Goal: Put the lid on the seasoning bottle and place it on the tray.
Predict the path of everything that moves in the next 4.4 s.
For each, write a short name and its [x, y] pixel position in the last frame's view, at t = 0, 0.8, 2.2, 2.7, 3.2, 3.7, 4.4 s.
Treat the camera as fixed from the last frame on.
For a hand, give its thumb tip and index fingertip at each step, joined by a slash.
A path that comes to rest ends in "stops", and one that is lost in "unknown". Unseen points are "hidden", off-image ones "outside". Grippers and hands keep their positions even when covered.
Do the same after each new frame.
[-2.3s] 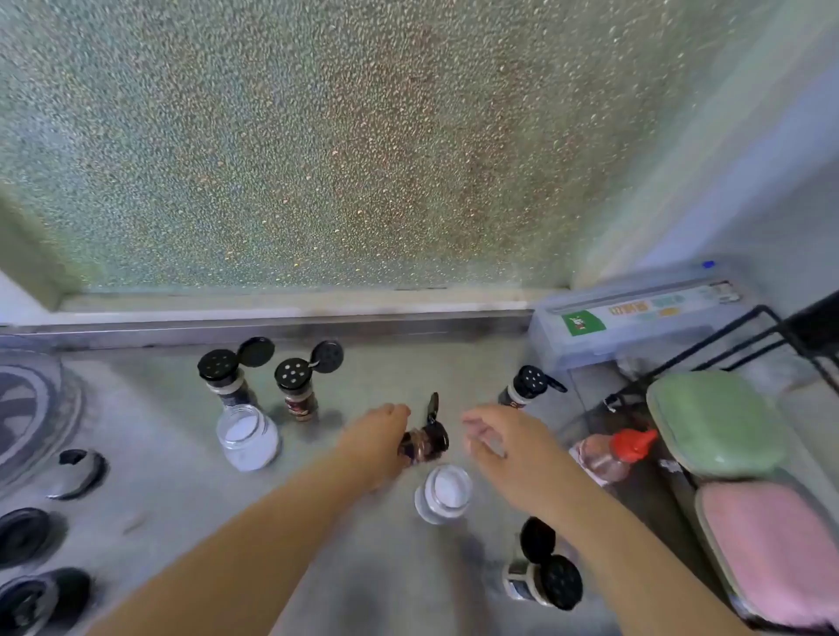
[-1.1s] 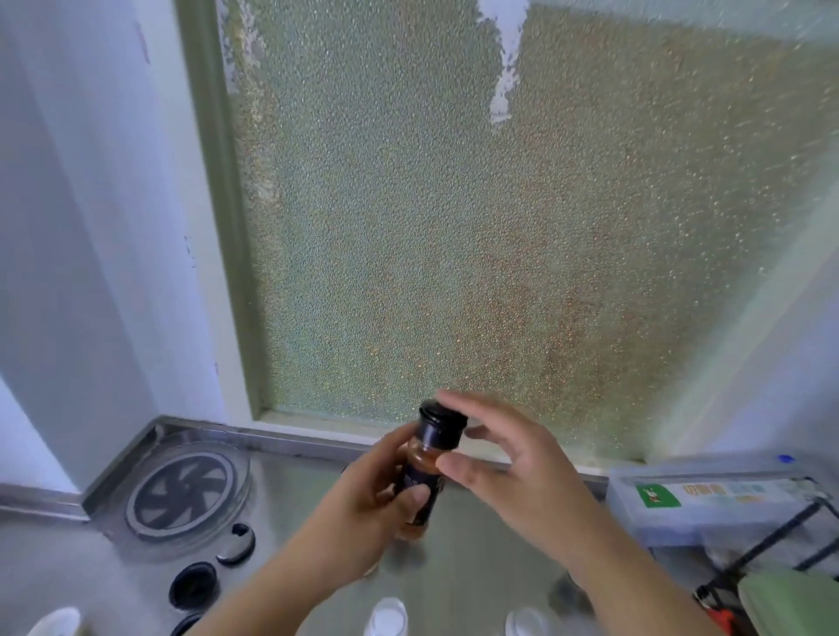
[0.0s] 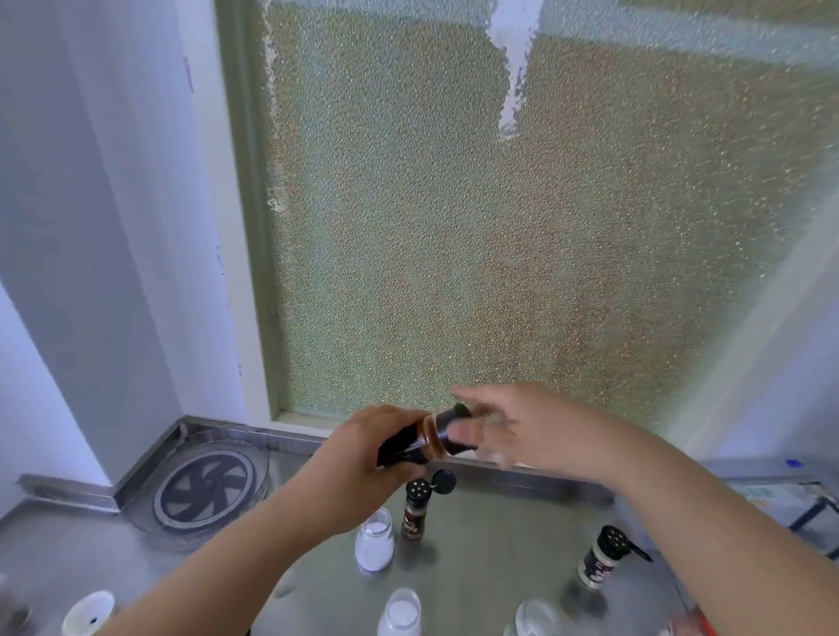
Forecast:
orange spice bottle with black cap: [422, 439] [408, 451] [414, 450] [414, 448] [418, 431] [389, 434] [288, 468]
left hand: [423, 464]/[442, 414] [399, 475]/[427, 438] [414, 476]/[430, 417] [412, 467]/[428, 412] [408, 446]/[423, 393] [397, 461]/[406, 407] [299, 496]/[299, 459]
right hand: [441, 437]/[433, 403] [424, 476]/[411, 430] [412, 427]/[438, 450] [421, 386]/[411, 435] [423, 405]/[431, 444] [401, 417]/[386, 376] [281, 473]/[283, 434]

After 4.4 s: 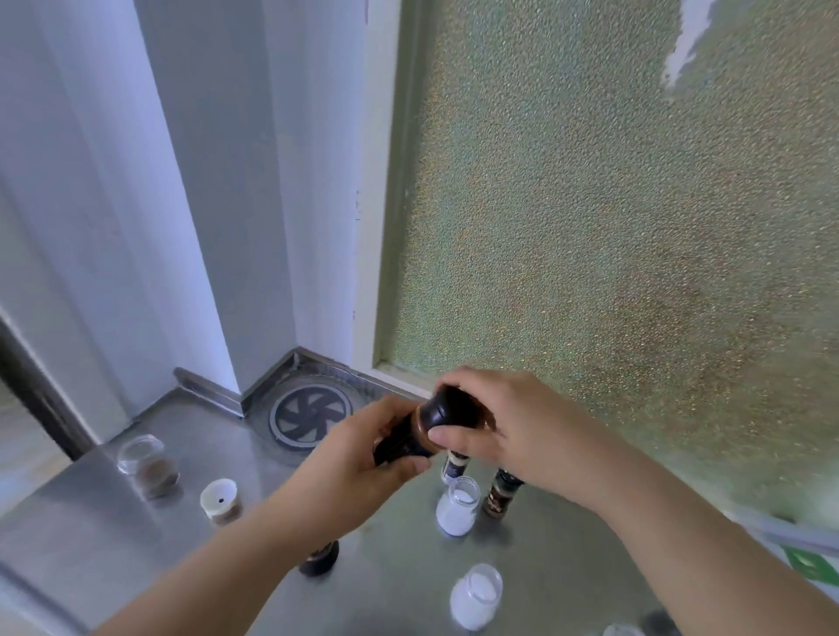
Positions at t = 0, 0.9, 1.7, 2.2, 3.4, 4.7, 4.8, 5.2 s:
orange spice bottle with black cap: [422, 428] [281, 409] [280, 420] stops
pale spice bottle with black cap: [455, 466] [455, 466] [455, 466] [458, 453] [515, 421] [500, 435] [499, 429] [504, 448]
left hand: [428, 458]/[437, 422] [285, 420]/[281, 404] [388, 435]/[389, 402] [463, 468]/[459, 437] [518, 422]/[524, 405] [525, 446]/[510, 449] [513, 456]/[510, 444] [518, 477]/[512, 435]
right hand: [423, 433]/[423, 393] [363, 444]/[366, 422] [417, 465]/[418, 445] [499, 505]/[499, 484] [506, 394]/[509, 333] [519, 429]/[505, 374] [521, 444]/[505, 386] [498, 415]/[535, 468]

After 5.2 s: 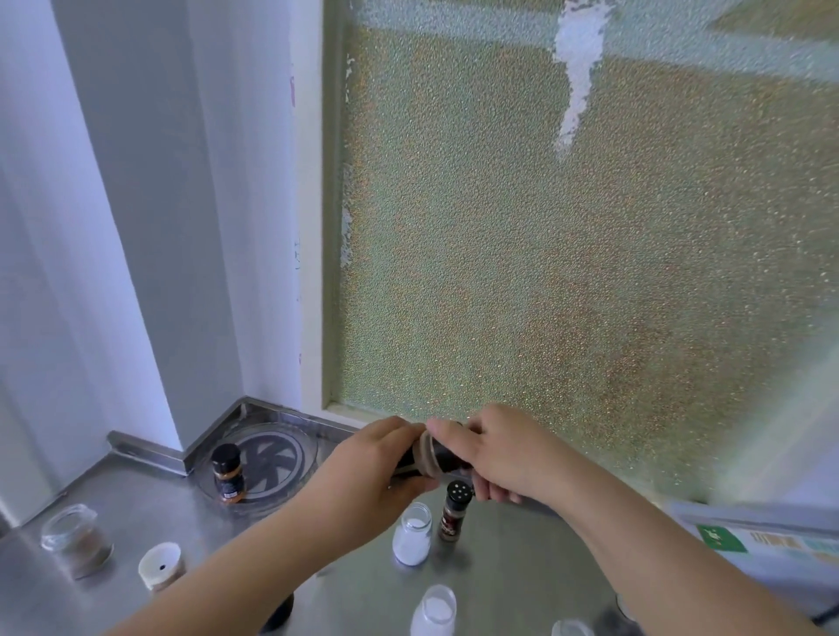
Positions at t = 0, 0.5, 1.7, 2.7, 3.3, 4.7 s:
pale spice bottle with black cap: [427, 454] [411, 446] [358, 439] [262, 449] hidden [254, 478]
brown spice bottle with red-black label: [454, 511] [454, 511] [454, 511] [454, 511] [454, 511] [489, 450]
left hand: [442, 478]/[437, 444] [423, 465]/[426, 427] [373, 465]/[373, 436] [271, 450]/[261, 436] [282, 461]/[284, 426] [500, 461]/[498, 445]
right hand: [419, 425]/[458, 470] [412, 418]/[429, 440] [365, 442]/[360, 407] [325, 470]/[329, 441] [333, 489]/[334, 462] [502, 432]/[516, 407]

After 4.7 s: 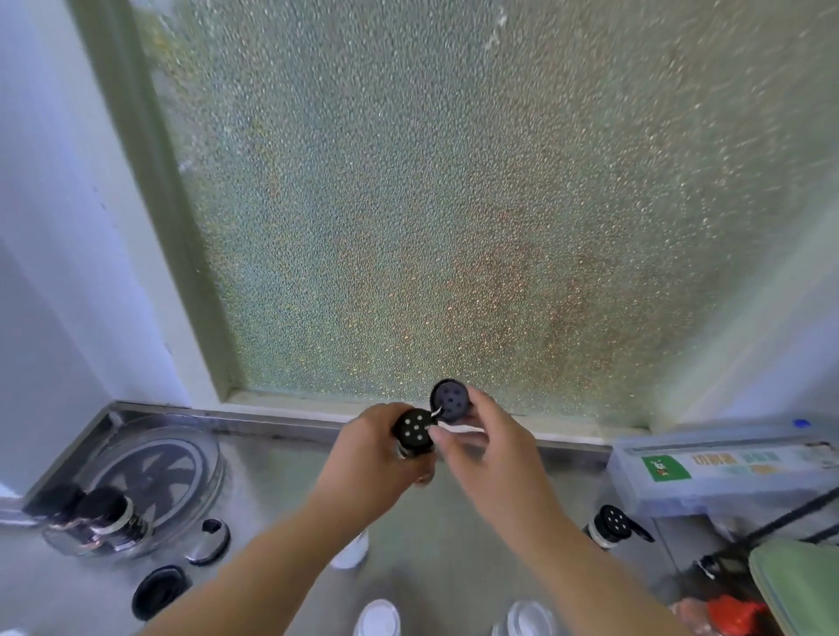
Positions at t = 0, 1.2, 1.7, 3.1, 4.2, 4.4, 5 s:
brown spice bottle with red-black label: [417, 443] [407, 453] [403, 437] [345, 456] [161, 488] [169, 499] [160, 500]
left hand: [430, 459]/[425, 440] [431, 458]/[388, 412] [426, 490]/[421, 449] [352, 484]/[348, 451] [20, 537]/[38, 516] [9, 561]/[26, 543] [184, 525]/[195, 496]
right hand: [426, 429]/[445, 386] [405, 445]/[395, 373] [398, 472]/[394, 410] [281, 470]/[292, 395] [137, 493]/[113, 459] [139, 500]/[124, 463] [269, 496]/[269, 449]

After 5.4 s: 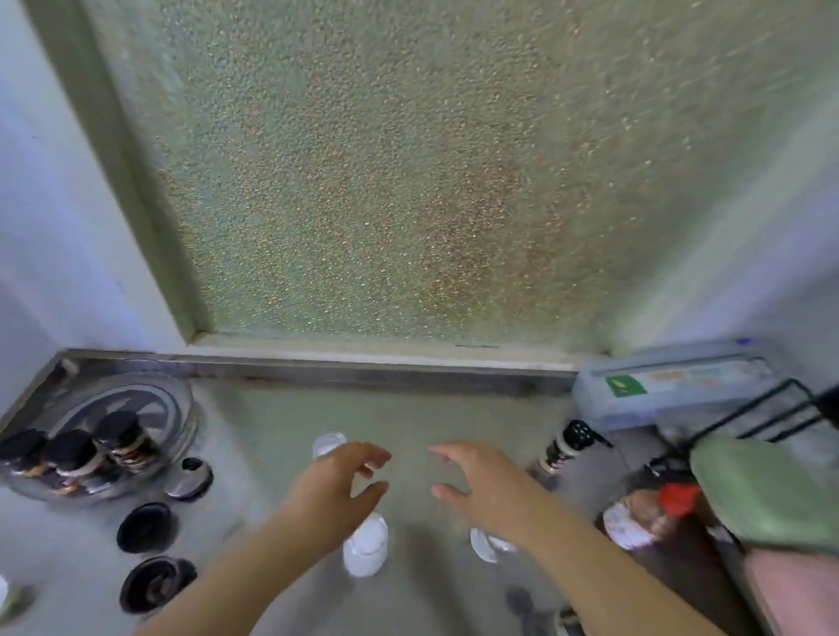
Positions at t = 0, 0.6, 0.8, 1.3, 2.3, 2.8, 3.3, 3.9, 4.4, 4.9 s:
beige spice bottle with black cap: [564, 449] [568, 448] [564, 448] [535, 431] [381, 393] [348, 393] [338, 401] [315, 413] [280, 427] [181, 393]
left hand: [385, 479]/[394, 458] [502, 488]/[519, 469] [497, 484]/[511, 467] [553, 457]/[536, 403] [399, 416]/[405, 346] [366, 423]/[375, 341] [364, 439]/[339, 359] [339, 448]/[319, 400] [303, 463]/[288, 418] [112, 462]/[64, 411]
right hand: [428, 482]/[425, 439] [582, 455]/[566, 414] [575, 446]/[568, 423] [538, 430]/[527, 391] [409, 374]/[395, 357] [377, 388]/[359, 354] [334, 421]/[347, 353] [290, 391]/[332, 378] [277, 448]/[271, 395] [161, 398]/[152, 346]

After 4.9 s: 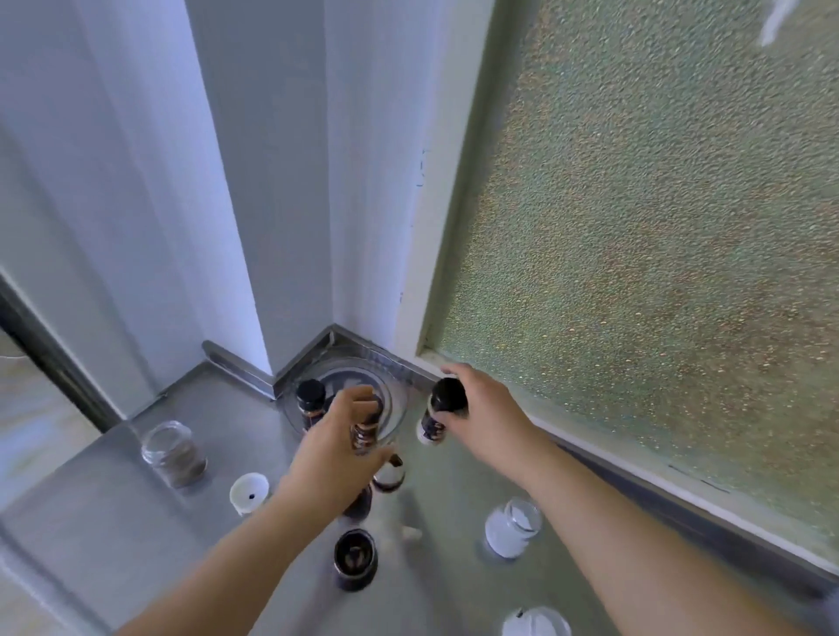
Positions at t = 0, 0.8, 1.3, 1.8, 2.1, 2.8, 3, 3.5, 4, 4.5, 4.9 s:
beige spice bottle with black cap: [440, 410] [385, 409] stops
black grinder lid with steel rim: [355, 559] [355, 559] [355, 559] [347, 559] [431, 519] [623, 581] [613, 568] [644, 532] [675, 587] [737, 587] [727, 481]
glass jar of white seasoning: [513, 528] [513, 528] [513, 528] [513, 528] [513, 528] [510, 522] [516, 525] [539, 527] [564, 564] [601, 592] [645, 574]
left hand: [395, 450]/[378, 394] [353, 464]/[358, 438] [330, 574]/[333, 543] [303, 590]/[305, 562] [386, 565]/[390, 536] [526, 555]/[514, 499] [538, 564]/[530, 510] [568, 577]/[559, 486] outside/[599, 508] outside/[660, 563] [748, 620]/[688, 501]
right hand: [433, 410]/[437, 364] [406, 422]/[408, 378] [379, 568]/[357, 502] [347, 574]/[337, 524] [415, 541]/[412, 461] [598, 595]/[604, 543] [589, 583]/[606, 540] [615, 564]/[603, 479] [626, 559]/[642, 545] [669, 633]/[657, 443] [640, 534]/[647, 467]

